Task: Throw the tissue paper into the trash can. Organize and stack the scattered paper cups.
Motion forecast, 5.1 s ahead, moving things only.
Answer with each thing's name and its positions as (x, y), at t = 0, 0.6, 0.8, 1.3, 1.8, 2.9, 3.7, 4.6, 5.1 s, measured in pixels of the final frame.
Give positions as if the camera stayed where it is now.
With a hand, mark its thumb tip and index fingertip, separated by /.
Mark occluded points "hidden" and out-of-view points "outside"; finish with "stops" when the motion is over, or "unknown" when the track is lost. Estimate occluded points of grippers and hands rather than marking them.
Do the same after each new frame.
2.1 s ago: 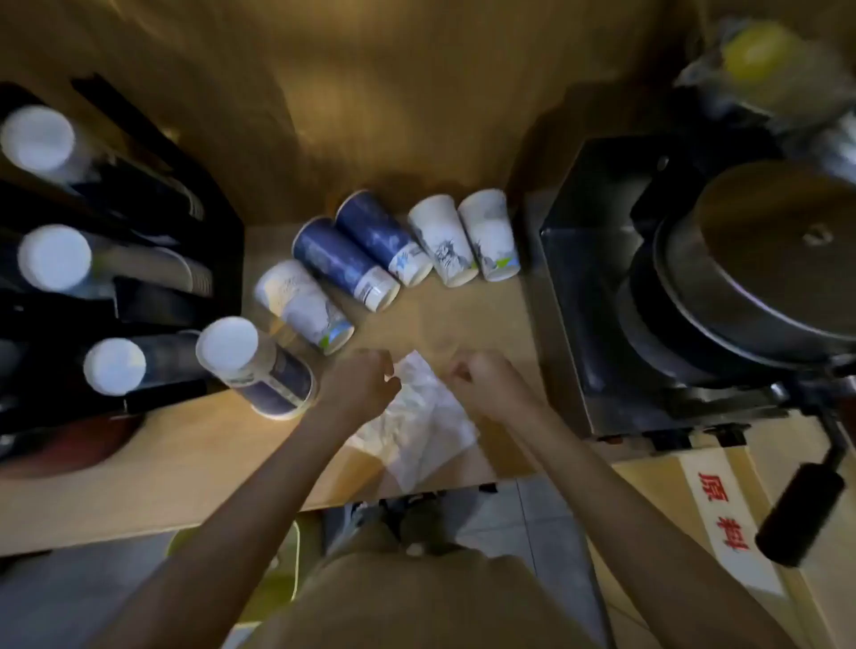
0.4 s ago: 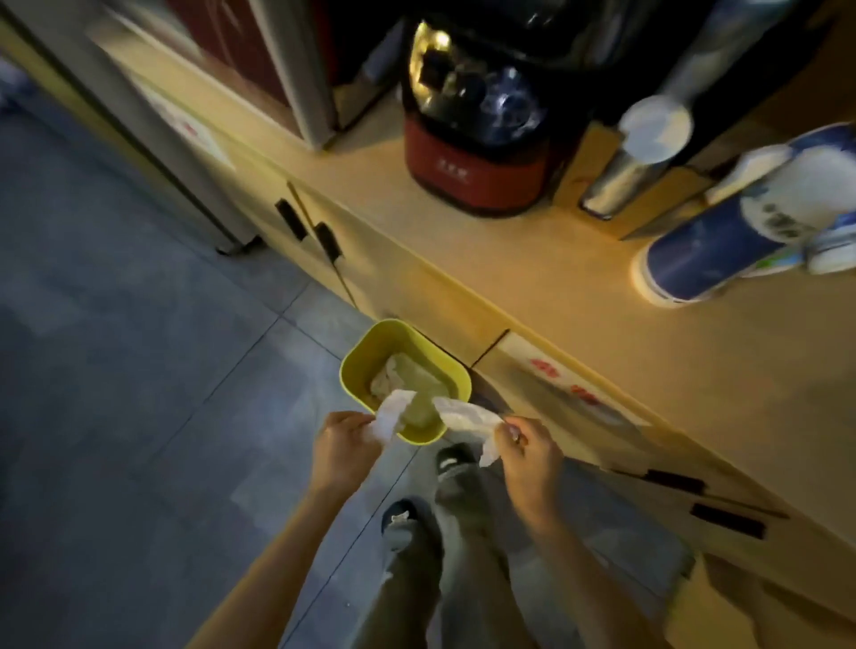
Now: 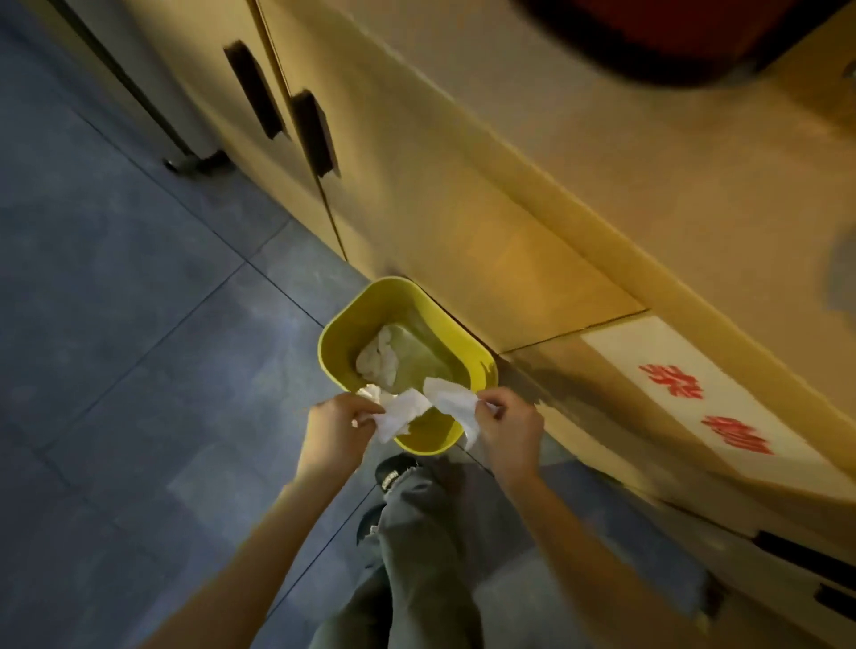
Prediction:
white tissue paper: (395, 411) (387, 393) (406, 378) (422, 390) (422, 390) hidden hidden hidden hidden
white tissue paper: (453, 403) (428, 381) (428, 370) (445, 385) (445, 385) hidden hidden hidden hidden
left hand: (371, 417)/(377, 412) (413, 393)/(413, 388) (420, 404)/(415, 391) (531, 328)/(508, 358) unknown
right hand: (482, 407)/(476, 400) (450, 384)/(447, 384) (446, 379)/(446, 370) (585, 314)/(574, 320) unknown

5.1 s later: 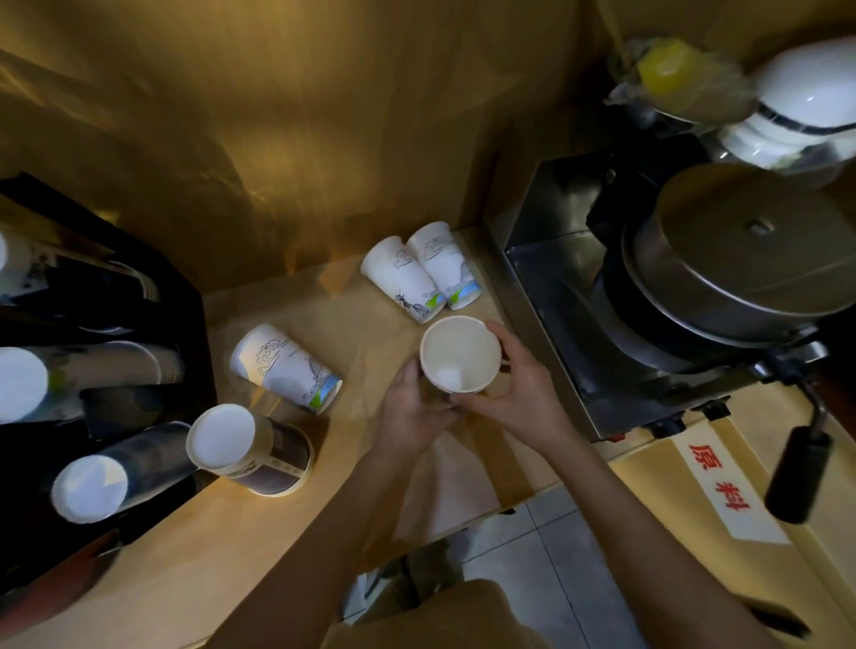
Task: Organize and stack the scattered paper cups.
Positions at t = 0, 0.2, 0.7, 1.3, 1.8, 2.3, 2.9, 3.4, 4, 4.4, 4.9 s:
blue paper cup: (445, 384) (483, 367) stops
blue paper cup: (460, 356) (500, 338) stops
white printed paper cup: (285, 368) (285, 368) (285, 368) (261, 357) (270, 353) (315, 341) (364, 382) (362, 418) (359, 409) (368, 365) (386, 320)
white paper cup with statue drawing: (403, 278) (403, 278) (403, 278) (402, 277) (392, 294) (383, 278) (383, 277) (355, 369) (363, 379) (373, 344) (386, 315)
left hand: (467, 410)/(430, 351) (497, 381)/(468, 314) (485, 380)/(455, 329) (328, 321)/(275, 322) (304, 346)/(235, 352) (350, 338)/(325, 341) (393, 407)/(342, 372) (392, 415)/(345, 380) (388, 411)/(330, 360) (400, 365)/(345, 319) (419, 324)/(363, 286)
right hand: (450, 398)/(482, 320) (489, 378)/(524, 311) (511, 309)/(524, 289) (387, 250)/(398, 233) (371, 288)/(403, 250) (365, 266)/(394, 232) (374, 286)/(419, 210) (358, 409)/(376, 323) (364, 413)/(378, 344) (403, 299)/(397, 297) (428, 250)/(454, 228)

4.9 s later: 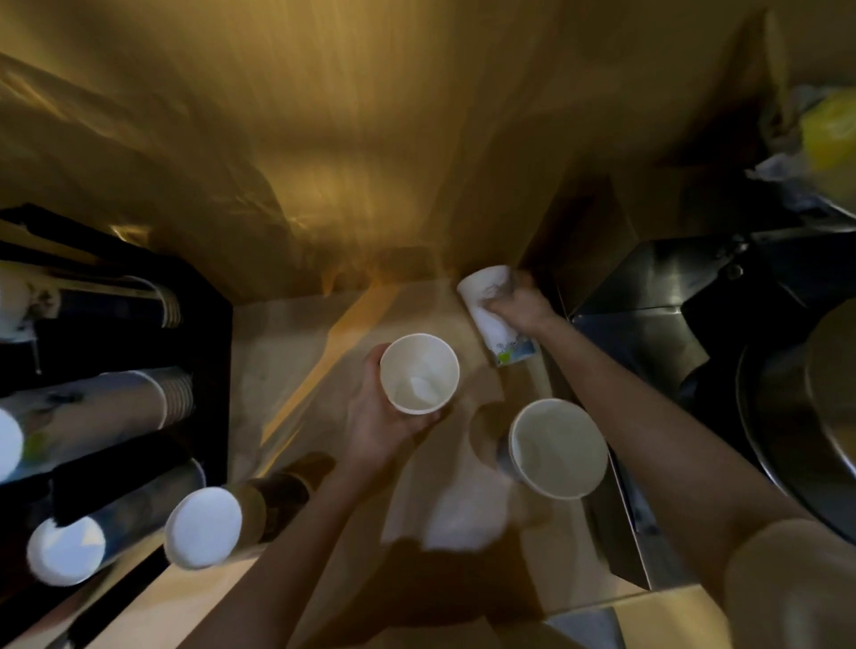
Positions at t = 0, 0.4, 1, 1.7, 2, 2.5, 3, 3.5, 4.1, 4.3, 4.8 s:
blue paper cup: (524, 452) (524, 452) (524, 452) (524, 452) (523, 458) (517, 428) (497, 402) (494, 427) (503, 423) stops
blue paper cup: (558, 448) (558, 448) (558, 448) (558, 448) (544, 450) (549, 412) (517, 377) (503, 393) (519, 398) stops
white printed paper cup: (416, 393) (415, 395) (414, 402) (401, 467) (420, 476) (422, 463) (419, 441) (411, 449) stops
white printed paper cup: (496, 314) (493, 313) (454, 287) (406, 438) (421, 457) (425, 445) (422, 420) (406, 450) stops
stack of blue paper cups: (241, 518) (241, 518) (241, 518) (241, 518) (241, 518) (241, 518) (241, 518) (241, 518) (239, 527) (256, 508) (276, 434)
left hand: (452, 412)/(397, 345) (444, 412)/(395, 348) (450, 426)/(396, 360) (442, 494)/(386, 408) (453, 520)/(395, 424) (451, 493)/(391, 394) (442, 463)/(388, 376) (361, 476)/(356, 436) (216, 605)/(180, 520) (248, 596)/(212, 542) (230, 539)/(208, 485)
right hand: (479, 301)/(514, 274) (476, 315)/(513, 292) (452, 296)/(517, 221) (412, 482)/(442, 418) (508, 476)/(563, 403) (518, 457)/(583, 391) (488, 433)/(540, 355) (463, 406)/(482, 340) (193, 599)/(172, 487) (209, 574)/(190, 485) (265, 442)/(292, 357)

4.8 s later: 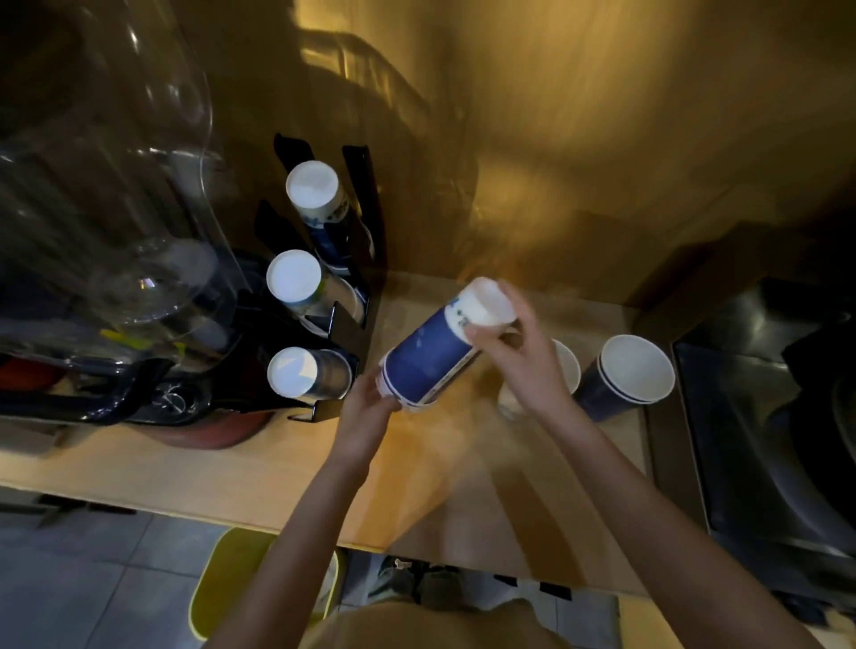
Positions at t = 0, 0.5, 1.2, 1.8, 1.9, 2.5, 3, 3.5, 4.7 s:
stack of blue paper cups: (443, 345) (479, 265) (479, 316) (482, 387) (467, 392) (453, 424) (470, 396) (519, 396) (473, 372)
white paper cup with gray drawing: hidden (443, 237) (522, 236) (579, 281) (625, 264) (552, 361) (548, 365) hidden hidden
white paper cup: hidden hidden hidden hidden (501, 326) (481, 369) (497, 362) (565, 350) (545, 368)
left hand: (413, 394)/(400, 358) (494, 304)/(394, 195) (547, 306)/(504, 222) (541, 377)/(518, 300) (518, 378)/(490, 316) (496, 413)/(467, 353) (518, 413)/(477, 332) (568, 410)/(531, 319) (518, 401)/(467, 317)
right hand: (470, 325)/(495, 280) (552, 296)/(515, 296) (548, 219)/(553, 194) (596, 238)/(633, 201) (674, 219)/(706, 187) (524, 369)/(580, 325) (534, 350)/(549, 322) (543, 373)/(587, 321) (531, 360)/(574, 346)

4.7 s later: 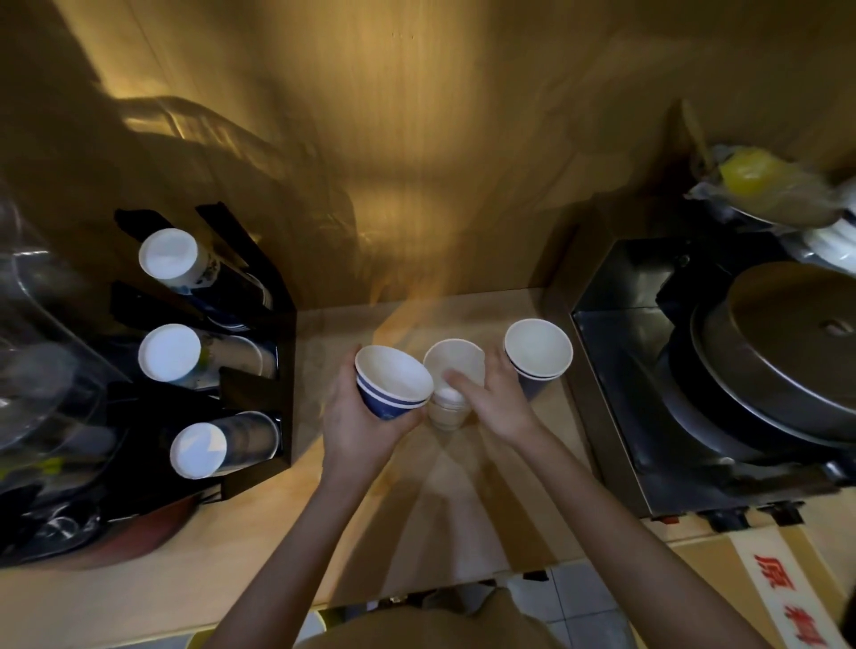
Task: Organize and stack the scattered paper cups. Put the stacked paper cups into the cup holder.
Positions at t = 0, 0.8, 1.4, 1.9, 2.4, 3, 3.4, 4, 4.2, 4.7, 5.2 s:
blue paper cup: (531, 375) (531, 375) (531, 375) (531, 375) (531, 378) (548, 346) (484, 174) (203, 85) (132, 130) (171, 246) (187, 259)
stack of blue paper cups: (389, 395) (477, 453) (558, 314) (561, 321) (541, 354) (552, 328) (493, 227) (173, 186) hidden hidden hidden
blue paper cup: (393, 375) (565, 332) (588, 252) (578, 284) (547, 339) (553, 319) (497, 255) hidden hidden hidden hidden
left hand: (429, 414)/(363, 345) (540, 430)/(476, 340) (612, 305)/(558, 198) (595, 328)/(560, 246) (559, 380)/(541, 313) (557, 361)/(543, 284) (472, 271)/(501, 196) (164, 184)/(103, 110) (111, 118)/outside (162, 234)/(102, 167) (189, 257)/(142, 211)
right hand: (437, 369)/(479, 343) (608, 294)/(644, 263) (572, 270)/(619, 203) (568, 288)/(597, 246) (566, 328)/(567, 311) (588, 326)/(559, 358) (525, 205)/(460, 229) (175, 213)/(210, 150) (134, 241)/(169, 155) (150, 293)/(190, 234) (182, 284)/(189, 225)

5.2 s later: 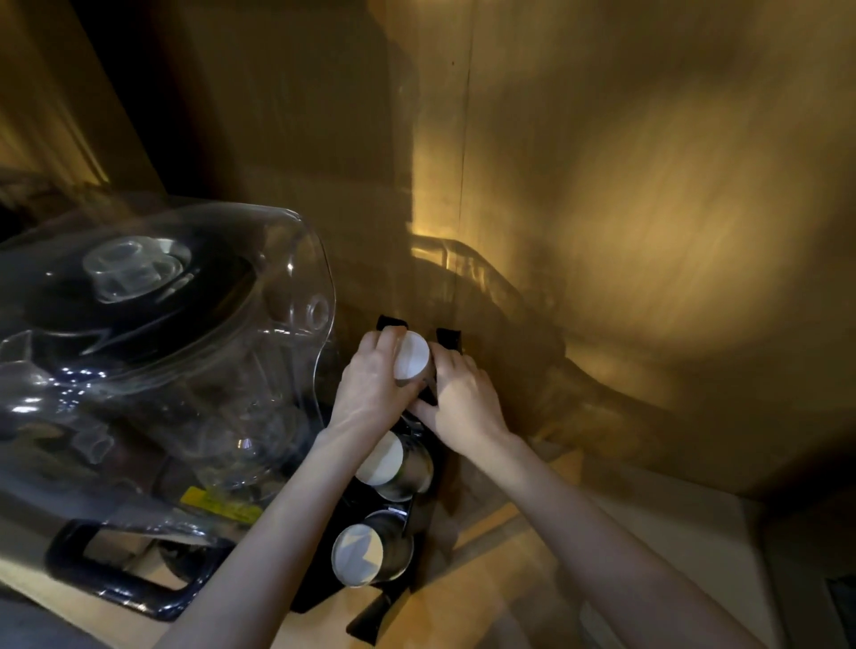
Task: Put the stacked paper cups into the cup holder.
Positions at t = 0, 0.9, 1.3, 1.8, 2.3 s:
white printed paper cup: hidden (634, 632) (623, 542) (564, 458) (365, 533)
white paper cup: hidden (652, 599) (622, 584) (533, 592) hidden
left hand: (424, 377)/(403, 327) (614, 639)/(605, 587) (606, 533)/(628, 565) (586, 621)/(538, 465) outside/(318, 503)
right hand: (407, 396)/(429, 344) (692, 636)/(681, 641) (670, 616)/(672, 567) (575, 599)/(553, 510) outside/(362, 513)

